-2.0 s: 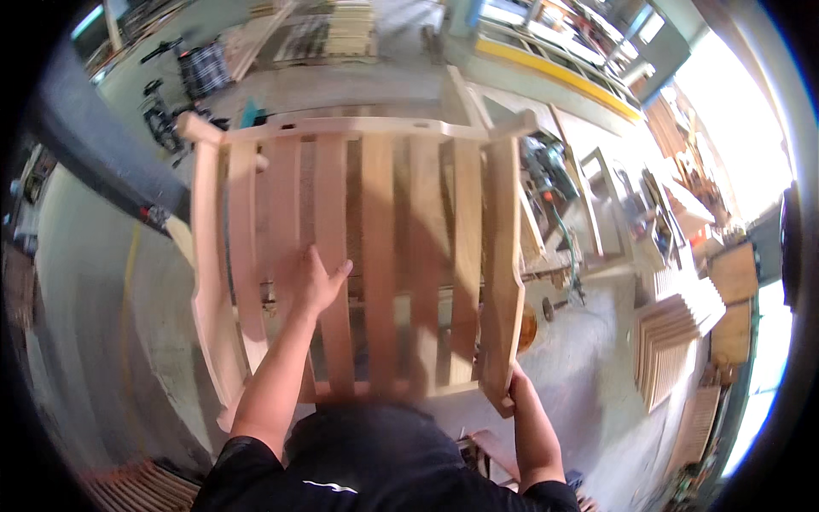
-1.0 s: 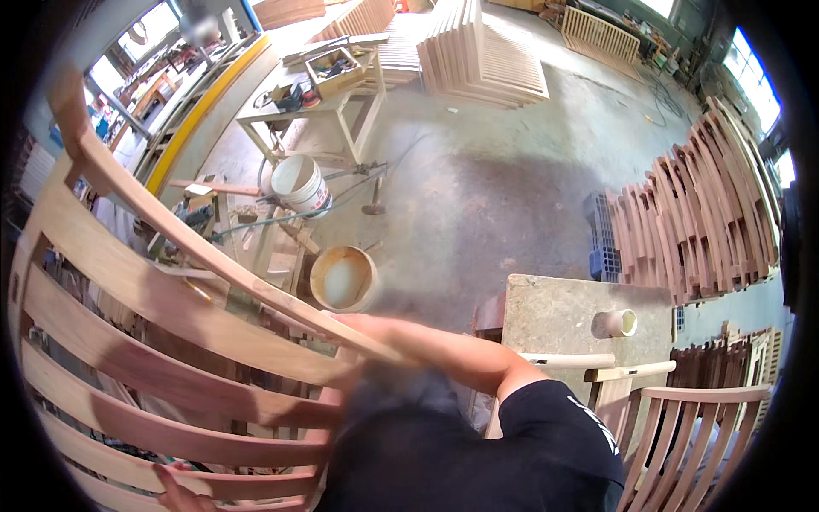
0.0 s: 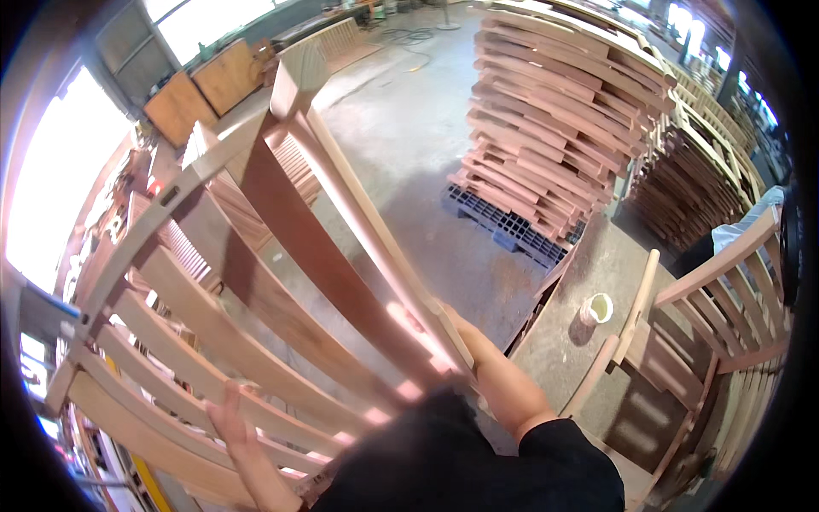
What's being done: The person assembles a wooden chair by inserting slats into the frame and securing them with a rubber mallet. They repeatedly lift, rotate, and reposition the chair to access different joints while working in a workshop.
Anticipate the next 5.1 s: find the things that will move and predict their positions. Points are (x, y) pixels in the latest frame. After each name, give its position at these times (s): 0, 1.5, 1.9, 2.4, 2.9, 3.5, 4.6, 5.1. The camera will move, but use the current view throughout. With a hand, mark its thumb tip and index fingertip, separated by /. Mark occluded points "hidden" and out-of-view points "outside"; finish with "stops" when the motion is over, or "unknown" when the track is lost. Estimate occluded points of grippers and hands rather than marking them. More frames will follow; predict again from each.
slatted wooden chair assembly with legs: (250, 307) (379, 55) (400, 65) (417, 76) (419, 75) (427, 98) stops
left hand: (230, 376)/(225, 372) (368, 69)/(365, 73) (390, 63)/(388, 70) (410, 69)/(406, 77) (405, 92)/(403, 96) (383, 109)/(380, 110) (450, 292)/(455, 295) (489, 395)/(506, 392)
right hand: (412, 290)/(410, 314) (423, 89)/(425, 92) (425, 73)/(427, 75) (436, 87)/(438, 89) (437, 109)/(441, 109) (382, 136)/(386, 141) (313, 255)/(311, 255) (360, 488)/(365, 490)

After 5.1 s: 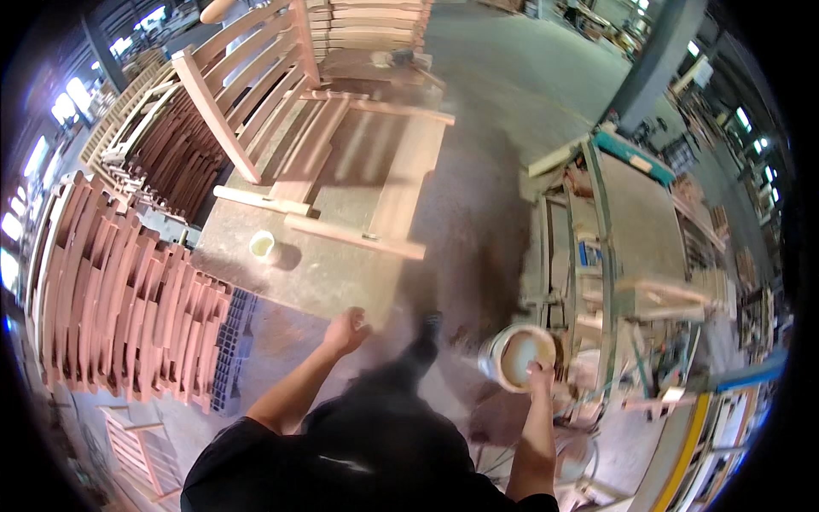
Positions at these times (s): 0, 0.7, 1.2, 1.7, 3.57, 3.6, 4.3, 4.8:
left hand: (370, 328)/(363, 312) (432, 227)/(411, 224) (438, 211)/(441, 216) (410, 211)/(413, 209) (448, 13)/(441, 4) (463, 6)/outside outside (416, 38)/(408, 39)
right hand: (531, 368)/(531, 363) (530, 242)/(536, 240) (474, 152)/(470, 152) (456, 137)/(455, 137) (406, 74)/(398, 72) (405, 75)/(398, 73) (418, 101)/(410, 97) (422, 115)/(416, 111)

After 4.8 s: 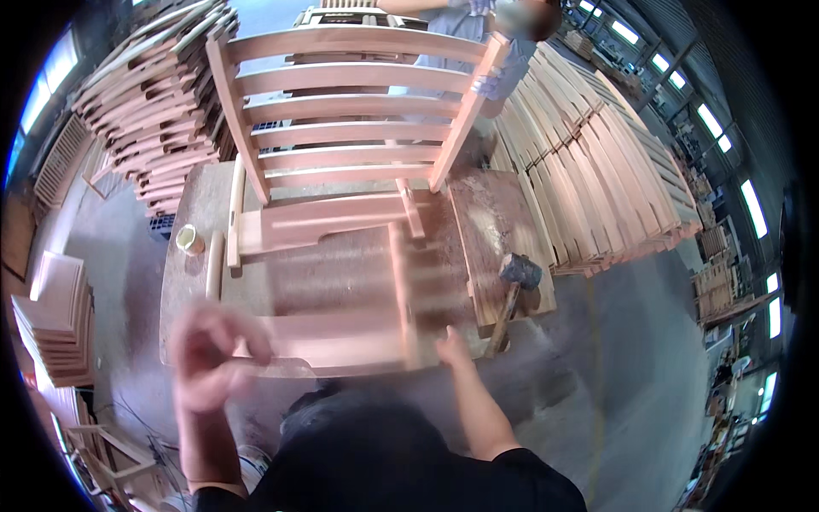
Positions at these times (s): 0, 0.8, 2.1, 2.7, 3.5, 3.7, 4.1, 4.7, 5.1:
left hand: (254, 360)/(237, 345) (317, 359)/(283, 353) (318, 358)/(289, 358) (320, 358)/(290, 356) (322, 358)/(295, 357) stops
right hand: (441, 340)/(451, 327) (431, 329)/(437, 320) (429, 328)/(439, 317) (425, 336)/(440, 315) (423, 339)/(437, 318) (422, 336)/(439, 316) (422, 337)/(436, 318) (432, 330)/(444, 313) (431, 332)/(442, 315)

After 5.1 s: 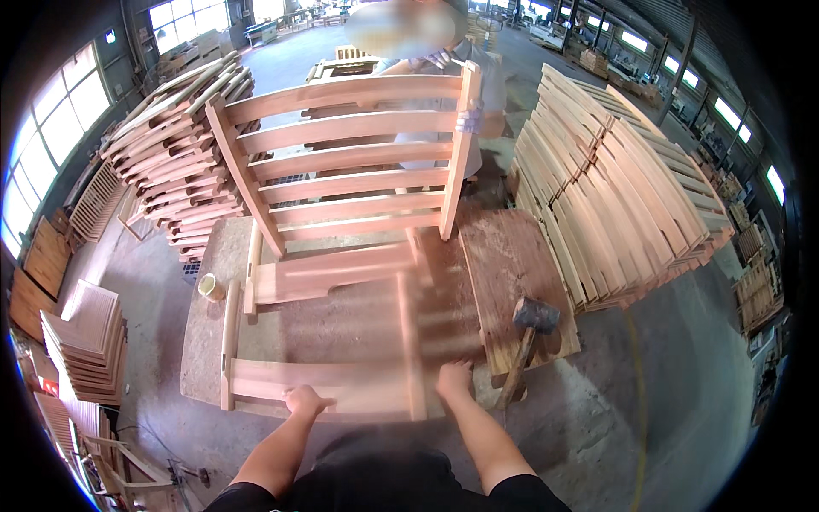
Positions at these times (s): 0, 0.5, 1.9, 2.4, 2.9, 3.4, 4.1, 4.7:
left hand: (335, 402)/(308, 397) (338, 403)/(308, 397) (299, 399)/(295, 374) (295, 400)/(290, 360) (287, 398)/(282, 354) stops
right hand: (446, 380)/(458, 363) (443, 382)/(451, 375) (424, 363)/(438, 351) (362, 407)/(358, 374) (359, 411)/(372, 386) (366, 410)/(371, 391) stops

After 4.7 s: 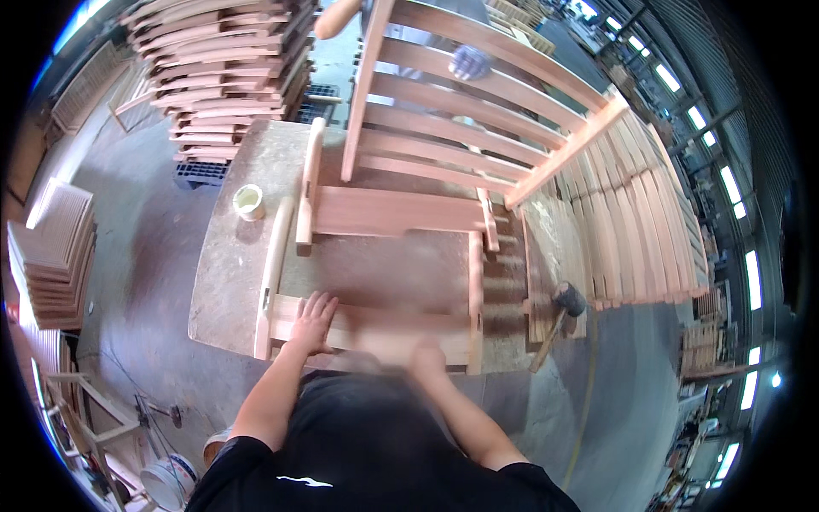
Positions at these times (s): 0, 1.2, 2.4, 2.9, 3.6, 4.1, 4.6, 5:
slatted wooden chair panel: (467, 109) (477, 106) (468, 106) (480, 113) (441, 281) (403, 300) (401, 293) (411, 287)
left hand: (334, 351)/(334, 299) (339, 347)/(310, 322) (350, 368)/(335, 362) (355, 350)/(343, 344) (421, 300)/(433, 287) (364, 352)/(378, 345) (384, 376)/(389, 384) (411, 274)/(410, 244)
right hand: (414, 361)/(422, 346) (545, 82)/(564, 66) (542, 60)/(549, 61) (544, 85)/(562, 78) (528, 322)/(538, 296) (523, 302)/(521, 308) (521, 299)/(508, 312) (518, 306)/(504, 319)

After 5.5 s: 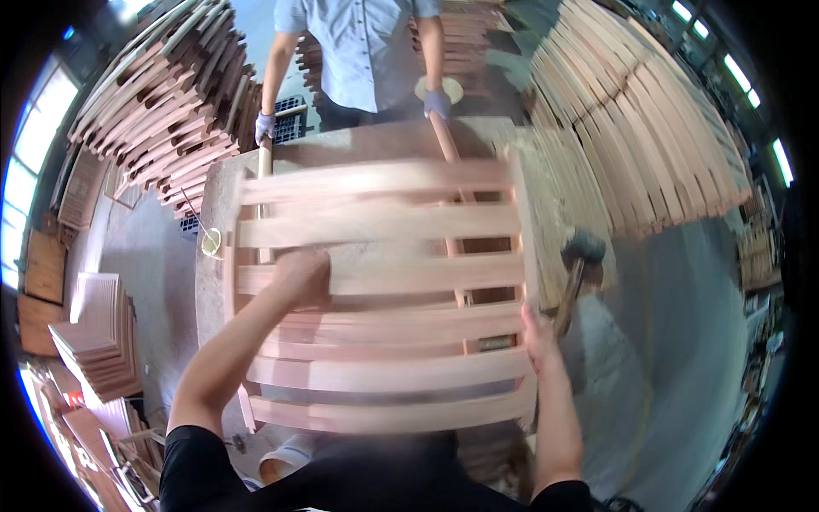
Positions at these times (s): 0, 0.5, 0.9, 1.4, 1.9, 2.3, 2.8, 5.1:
slatted wooden chair panel: (384, 282) (367, 319) (341, 300) (352, 312) (330, 311) (308, 330) (331, 308) (322, 319)
left hand: (328, 287)/(321, 273) (193, 291)/(159, 267) (203, 297)/(175, 280) (213, 313)/(187, 300) (209, 312)/(195, 314) (250, 320)/(220, 316) (254, 320)/(226, 305) (397, 333)/(361, 317)
right hand: (529, 302)/(523, 305) (548, 241)/(527, 224) (529, 247)/(512, 233) (542, 273)/(514, 255) (534, 280)/(539, 252) (562, 304)/(558, 251) (558, 275)/(556, 246) unknown

